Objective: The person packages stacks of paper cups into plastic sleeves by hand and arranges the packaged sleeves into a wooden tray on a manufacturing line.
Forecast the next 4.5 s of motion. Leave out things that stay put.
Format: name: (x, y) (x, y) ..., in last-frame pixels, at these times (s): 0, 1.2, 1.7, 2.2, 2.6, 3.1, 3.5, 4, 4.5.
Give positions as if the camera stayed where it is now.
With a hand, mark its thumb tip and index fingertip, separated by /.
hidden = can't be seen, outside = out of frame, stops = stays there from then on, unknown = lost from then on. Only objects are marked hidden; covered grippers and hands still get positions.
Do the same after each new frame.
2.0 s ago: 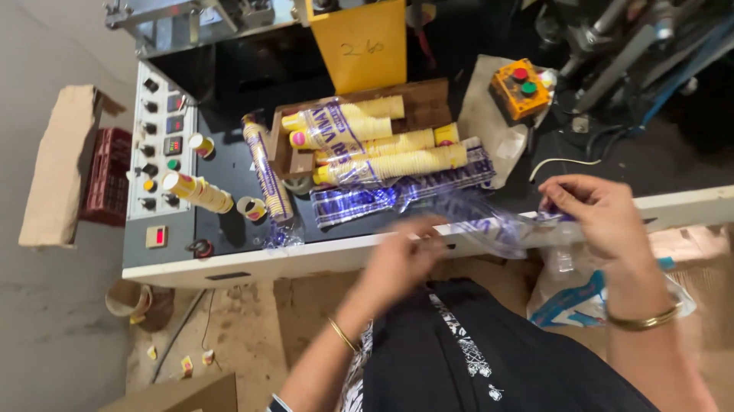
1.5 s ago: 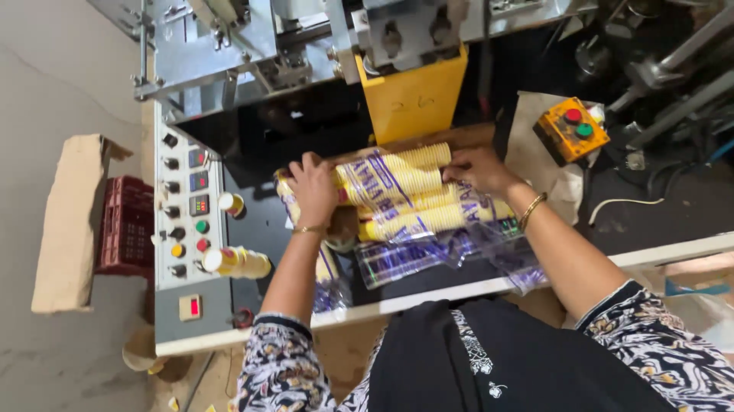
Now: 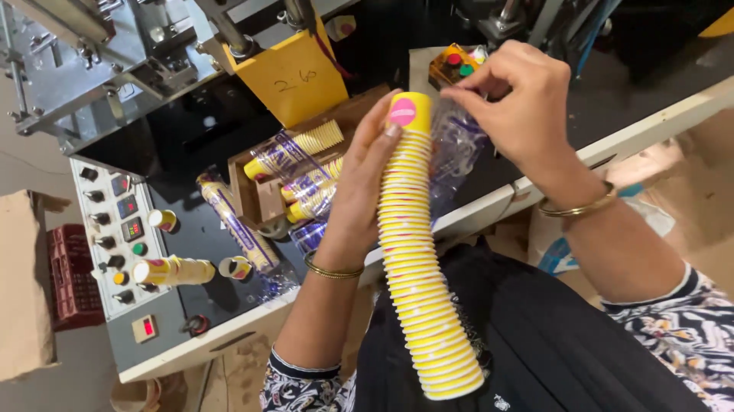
clear plastic sleeve with purple print: (455, 149) (409, 124) (396, 133) (414, 120) (403, 137) (374, 139) (454, 284) (527, 314) (501, 262)
stack of yellow paper cups: (411, 252) (439, 296) (425, 311) (427, 320) (415, 301) (448, 305) (480, 322) (547, 324) (499, 260)
left hand: (393, 126)/(400, 94) (399, 172)/(369, 121) (391, 172)/(371, 132) (397, 192)/(373, 137) (337, 139)/(355, 115) (383, 212)/(384, 219) (447, 351)/(421, 339) (520, 303)/(486, 289) (495, 243)/(473, 243)
right hand: (449, 91)/(473, 84) (437, 137)/(433, 107) (414, 166)/(413, 156) (423, 166)/(430, 153) (403, 170)/(415, 160) (448, 186)/(469, 184) (528, 370)/(543, 360) (547, 322)/(565, 314) (509, 247)/(507, 243)

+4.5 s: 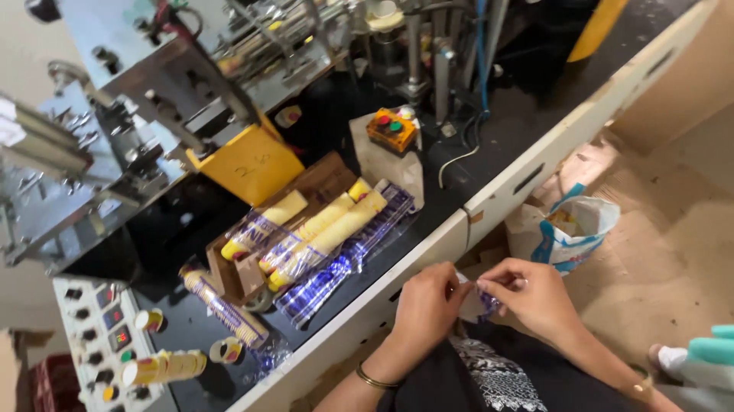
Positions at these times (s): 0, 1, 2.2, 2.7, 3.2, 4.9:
clear plastic sleeve with purple print: (482, 302) (428, 324) (450, 314) (422, 345) outside hidden
stack of yellow paper cups: (473, 300) hidden (447, 312) (420, 343) outside hidden
left hand: (470, 285)/(451, 288) (414, 286)/(429, 297) (437, 309)/(440, 311) (408, 331)/(420, 329) outside outside
right hand: (487, 287)/(484, 283) (456, 334)/(453, 329) (459, 307)/(455, 293) (423, 352)/(423, 332) (366, 410)/(370, 406) unknown

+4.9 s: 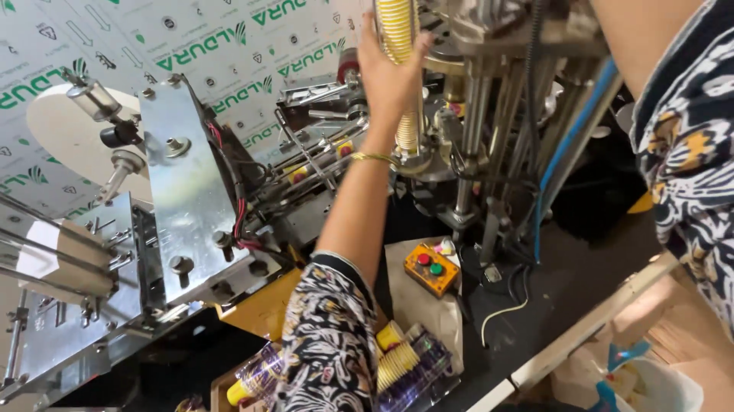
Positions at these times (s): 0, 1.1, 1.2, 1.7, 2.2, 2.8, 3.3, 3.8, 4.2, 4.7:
clear plastic sleeve with purple print: (262, 372) (262, 372) (262, 372) (262, 372) (273, 361) (289, 357) (238, 357) (357, 400) outside (360, 408)
long stack of yellow paper cups: (396, 29) (520, 212) (500, 295) (408, 406) (362, 361) (363, 364) (376, 376) (367, 373) (368, 368) (333, 372)
left hand: (423, 38)/(364, 9) (428, 274)/(430, 225) (396, 376)/(404, 326) outside (298, 368)/(297, 350) (277, 366)/(279, 357) (235, 393)/(231, 394) outside/(359, 409) outside/(322, 406) (324, 387)/(316, 359)

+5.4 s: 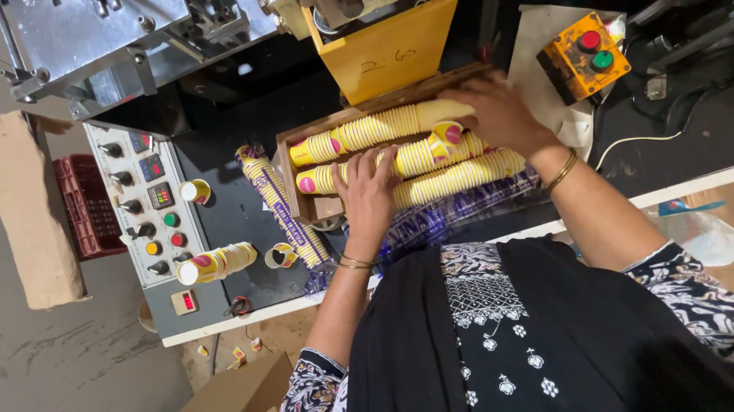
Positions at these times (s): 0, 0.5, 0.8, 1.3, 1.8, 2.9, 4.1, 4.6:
long stack of yellow paper cups: (384, 164) (385, 158) (397, 165) (372, 130) stops
uneven stack of yellow paper cups: (218, 263) (218, 263) (218, 263) (245, 257) (157, 324) hidden hidden (127, 283)
single damaged paper cup: (281, 256) (281, 256) (281, 256) (281, 256) (281, 256) (239, 267) (671, 197) hidden
left hand: (397, 179)/(392, 148) (384, 164)/(379, 144) (352, 179)/(320, 150) (282, 244)/(209, 264) (187, 304)/(141, 340) (261, 253)/(250, 240) (525, 215)/(540, 210) (467, 171)/(477, 160)
right hand: (458, 122)/(446, 95) (481, 107)/(480, 87) (506, 131)/(514, 110) (526, 171)/(523, 162) (478, 243)/(477, 235) (435, 218)/(429, 203) (682, 198)/(706, 183) (655, 135)/(675, 122)

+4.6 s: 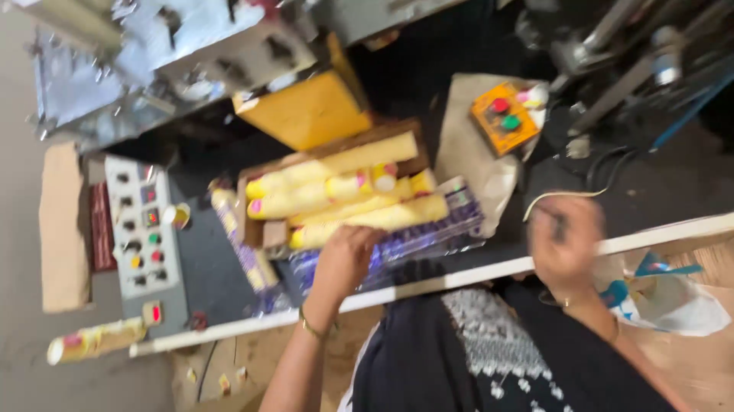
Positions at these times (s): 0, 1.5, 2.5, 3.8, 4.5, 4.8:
clear plastic sleeve with purple print: (401, 246) (401, 246) (401, 246) (401, 246) (401, 246) (389, 277)
long stack of yellow paper cups: (321, 192) (305, 195) (357, 258) (366, 256) stops
short stack of yellow paper cups: hidden hidden (316, 175) (299, 199) (216, 257) (216, 257)
left hand: (373, 247)/(382, 237) (263, 215)/(261, 190) (316, 263)/(301, 237) (311, 237)/(304, 221) (323, 312)/(319, 293) (320, 310)/(317, 291)
right hand: (536, 214)/(549, 203) (357, 176)/(359, 158) (389, 169)/(394, 143) (377, 223)/(375, 192) (440, 278)/(439, 256) (445, 260)/(442, 255)

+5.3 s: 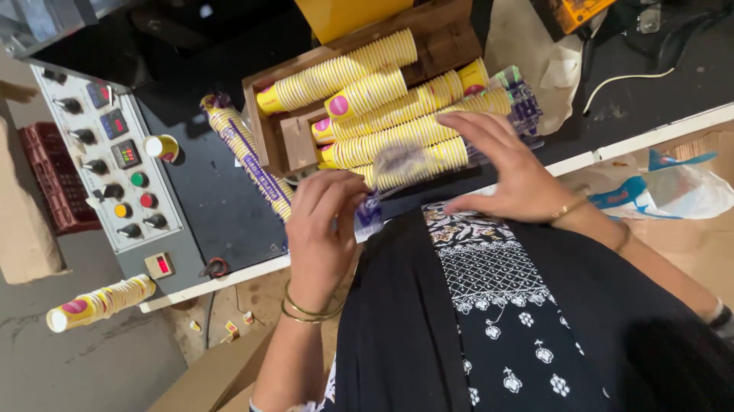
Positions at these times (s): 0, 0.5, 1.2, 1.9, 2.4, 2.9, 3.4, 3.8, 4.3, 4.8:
clear plastic sleeve with purple print: (390, 183) (402, 176) (417, 148) (435, 136) (423, 117) (493, 137) (447, 133) (449, 131) (429, 185) (476, 182)
left hand: (360, 197)/(359, 190) (398, 212)/(365, 198) (384, 189)/(368, 184) (440, 152)/(413, 90) (349, 140)/(323, 89) (327, 164)/(327, 151) (251, 138)/(258, 129) (275, 149)/(273, 146) (392, 179)/(387, 201) (457, 197)/(429, 167)
right hand: (448, 203)/(443, 123) (420, 178)/(419, 163) (435, 153)/(435, 138) (424, 115)/(447, 115) (487, 117)/(481, 105) (694, 90)/(687, 74) (657, 107)/(633, 87) (683, 54)/(664, 53) (495, 178)/(486, 157) (469, 178)/(465, 166)

